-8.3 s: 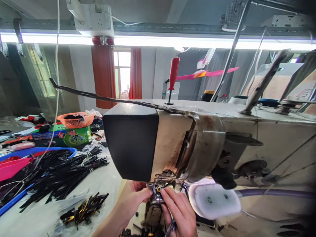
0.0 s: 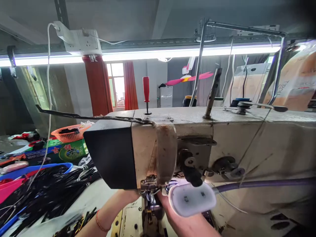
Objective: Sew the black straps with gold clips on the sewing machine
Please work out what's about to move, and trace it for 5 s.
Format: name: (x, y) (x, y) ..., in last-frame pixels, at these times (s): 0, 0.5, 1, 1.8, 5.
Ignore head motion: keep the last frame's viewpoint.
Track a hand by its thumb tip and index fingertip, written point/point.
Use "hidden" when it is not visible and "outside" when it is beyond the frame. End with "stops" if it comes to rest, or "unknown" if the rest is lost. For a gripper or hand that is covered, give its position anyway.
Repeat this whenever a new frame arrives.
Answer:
black strap with gold clip: hidden hidden hidden (147, 219) (149, 203)

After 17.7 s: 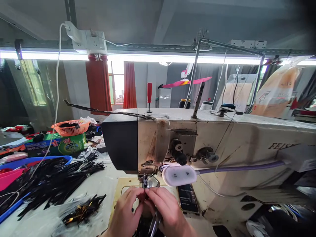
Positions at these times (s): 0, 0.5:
metal thread snips: (155, 224) (161, 205)
left hand: (152, 198)/(159, 194) (153, 191)/(162, 183)
right hand: (165, 203)/(158, 193) (165, 196)/(159, 193)

